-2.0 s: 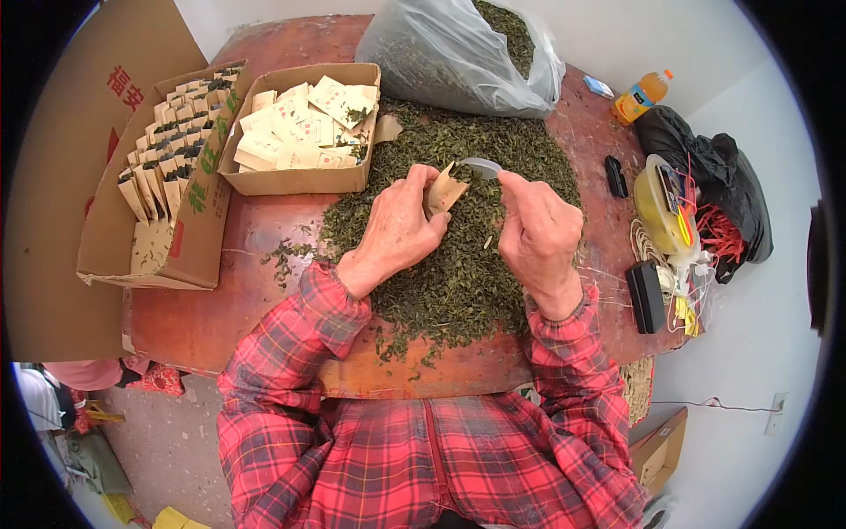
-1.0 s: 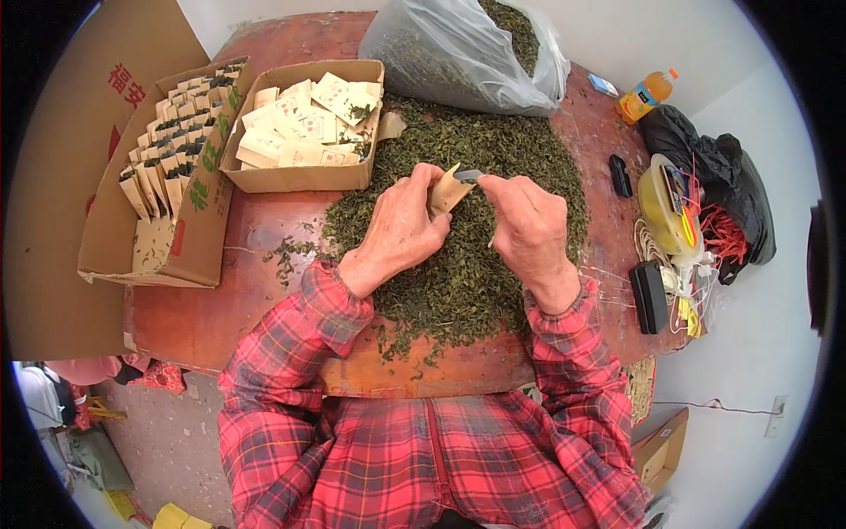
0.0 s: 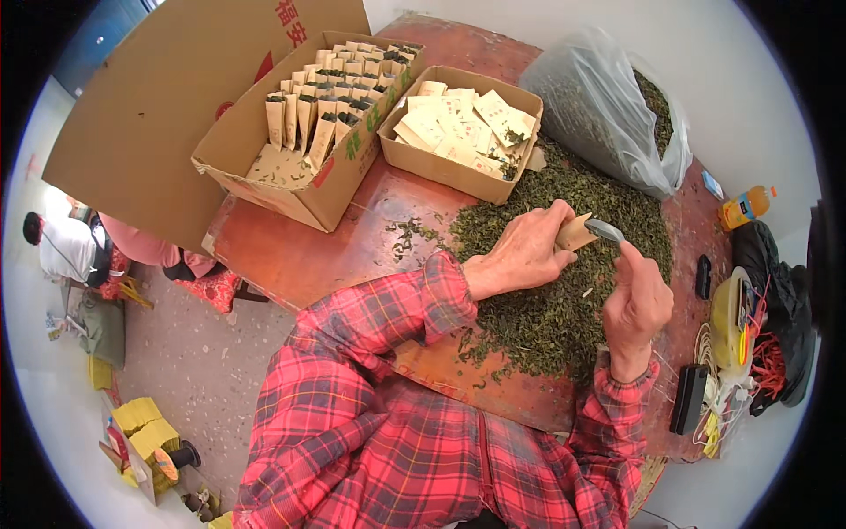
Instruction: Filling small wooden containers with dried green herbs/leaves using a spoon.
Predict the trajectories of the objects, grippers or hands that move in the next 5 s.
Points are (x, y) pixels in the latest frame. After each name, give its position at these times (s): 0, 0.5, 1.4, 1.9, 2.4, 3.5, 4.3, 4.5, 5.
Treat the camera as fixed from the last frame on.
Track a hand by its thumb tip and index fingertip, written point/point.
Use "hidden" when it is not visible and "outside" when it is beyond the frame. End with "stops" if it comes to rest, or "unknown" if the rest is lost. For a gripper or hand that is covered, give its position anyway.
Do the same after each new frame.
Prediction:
clear plastic spoon: (609, 233) (631, 245) (618, 251) (614, 252) (614, 252) (607, 252) (595, 251) stops
small kraft paper pouch: (574, 234) (559, 226) (351, 78) (287, 112) (301, 120) (304, 130) stops
left hand: (568, 255)/(564, 219) (557, 249)/(549, 210) (370, 115)/(354, 79) (295, 127)/(283, 118) (304, 141)/(291, 125) (293, 110)/(276, 91) (513, 111)/(483, 92) (513, 118)/(479, 99) (503, 131)/(484, 110)
right hand: (629, 260)/(626, 239) (648, 275)/(648, 255) (637, 275)/(636, 258) (634, 274)/(632, 258) (633, 274)/(632, 259) (627, 271)/(625, 257) (616, 269)/(614, 256) (612, 271)/(610, 258) (609, 269)/(607, 258)

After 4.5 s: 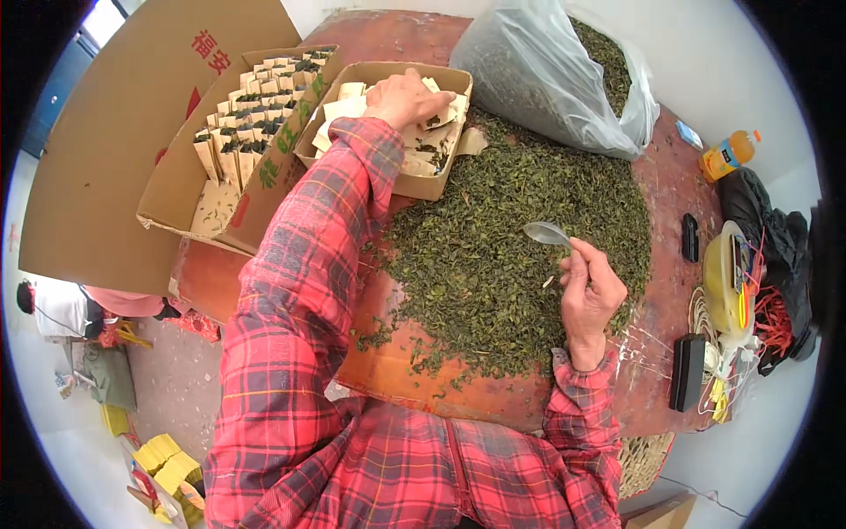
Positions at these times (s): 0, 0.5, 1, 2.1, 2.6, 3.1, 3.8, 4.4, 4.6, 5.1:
small kraft paper pouch: hidden hidden hidden (436, 112) (434, 125) (428, 141) (433, 139) (437, 127) (436, 125) (457, 135)
left hand: (448, 98)/(411, 85) (438, 115)/(416, 96) (432, 120)/(415, 100) (432, 124)/(417, 81) (417, 114)/(426, 89) (411, 122)/(449, 115) (405, 134)/(444, 127) (418, 150)/(433, 110) (422, 149)/(433, 107) (458, 166)/(450, 110)

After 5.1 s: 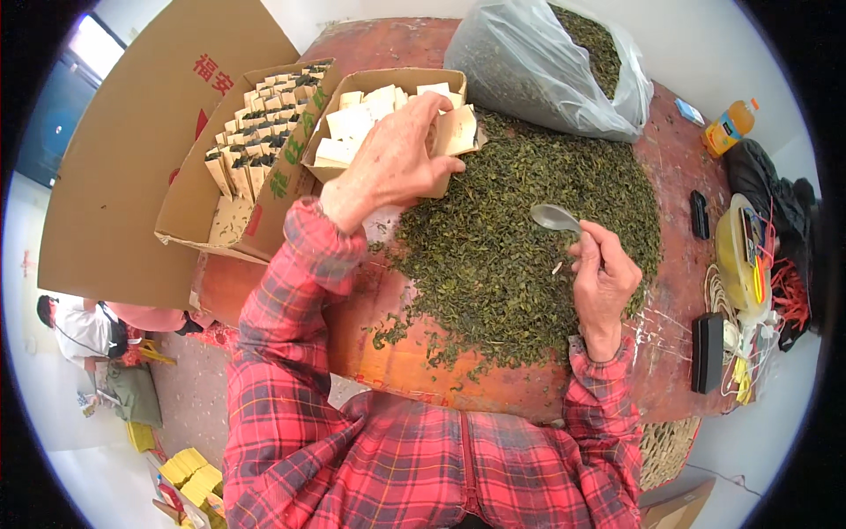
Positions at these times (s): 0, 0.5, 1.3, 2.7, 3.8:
clear plastic spoon: (559, 220) (573, 207) (551, 218) (584, 210) (577, 216)
small kraft paper pouch: (453, 132) (500, 194) (501, 206) (497, 219) (506, 216)
left hand: (457, 162)/(444, 109) (508, 221)/(493, 176) (502, 230)/(489, 189) (496, 230)/(490, 208) (504, 235)/(501, 204)
right hand: (588, 234)/(583, 221) (610, 233)/(604, 211) (584, 227)/(580, 214) (610, 232)/(599, 215) (590, 210)/(582, 209)

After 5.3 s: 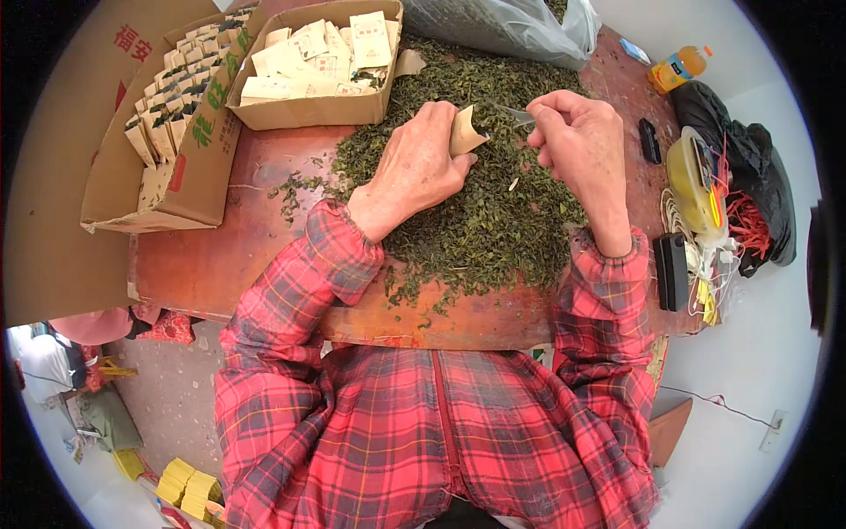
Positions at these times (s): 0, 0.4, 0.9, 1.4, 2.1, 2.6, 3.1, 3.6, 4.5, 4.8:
clear plastic spoon: (513, 116) (502, 112) (500, 114) (539, 163) hidden hidden (543, 133) (529, 123) (479, 121) (474, 126)
right hand: (536, 107)/(527, 111) (526, 110)/(523, 112) (527, 117)/(523, 116) (563, 154)/(562, 155) (540, 148)/(530, 149) (547, 142)/(537, 141) (564, 126)/(552, 127) (548, 113)/(537, 117) (513, 142)/(497, 126) (507, 150)/(484, 134)

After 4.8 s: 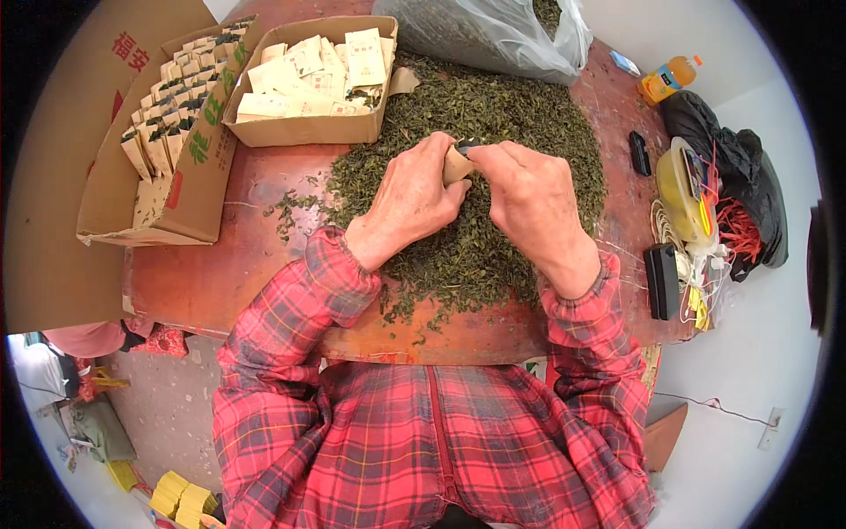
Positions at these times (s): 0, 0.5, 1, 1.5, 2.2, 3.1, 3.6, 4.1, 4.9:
clear plastic spoon: (467, 147) (462, 149) (494, 143) (528, 184) (509, 186) (522, 170) (528, 148) (513, 146) (487, 142)
right hand: (499, 170)/(476, 155) (500, 168)/(473, 150) (533, 165)/(519, 145) (553, 173)/(548, 172) (527, 178)/(516, 179) (543, 164)/(531, 166) (547, 140)/(535, 144) (529, 136)/(522, 137) (511, 161)/(506, 149)

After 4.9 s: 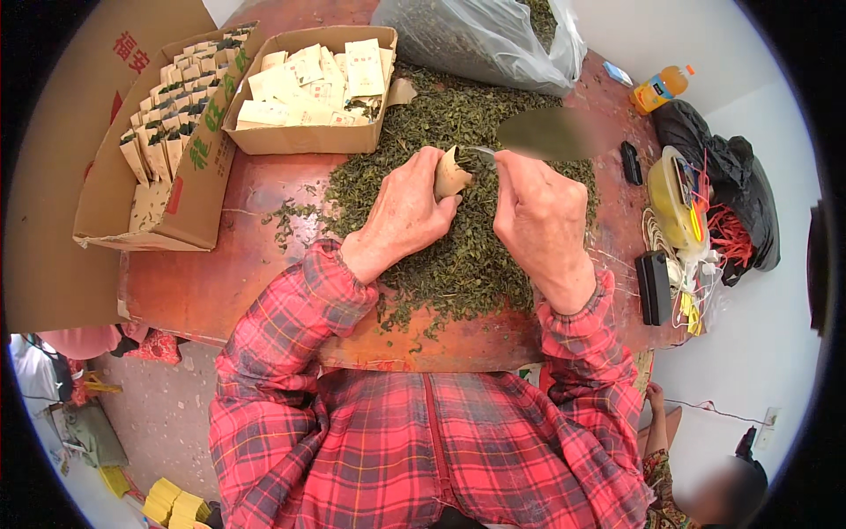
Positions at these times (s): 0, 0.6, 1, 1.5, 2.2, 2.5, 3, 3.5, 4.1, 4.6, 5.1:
clear plastic spoon: (484, 153) (494, 143) (478, 158) (463, 162) (452, 159) (458, 162) (465, 161) (495, 146) (503, 165) (495, 171) (488, 175)
small kraft paper pouch: (451, 176) (449, 177) (447, 179) (446, 180) (444, 178) (452, 175) (453, 172) (436, 157) (158, 97) (126, 152) (139, 150)
left hand: (453, 193)/(444, 160) (454, 196)/(442, 161) (453, 196)/(441, 163) (450, 196)/(441, 161) (448, 191)/(436, 156) (454, 190)/(442, 164) (458, 191)/(440, 154) (447, 178)/(423, 138) (188, 105)/(166, 85) (135, 144)/(123, 142) (155, 158)/(140, 154)
right hand: (507, 171)/(502, 160) (526, 165)/(517, 145) (512, 177)/(499, 159) (493, 183)/(481, 167) (475, 180)/(462, 167) (487, 182)/(468, 166) (493, 177)/(483, 160) (534, 172)/(525, 154) (536, 178)/(527, 164) (529, 181)/(518, 169) (521, 182)/(511, 172)

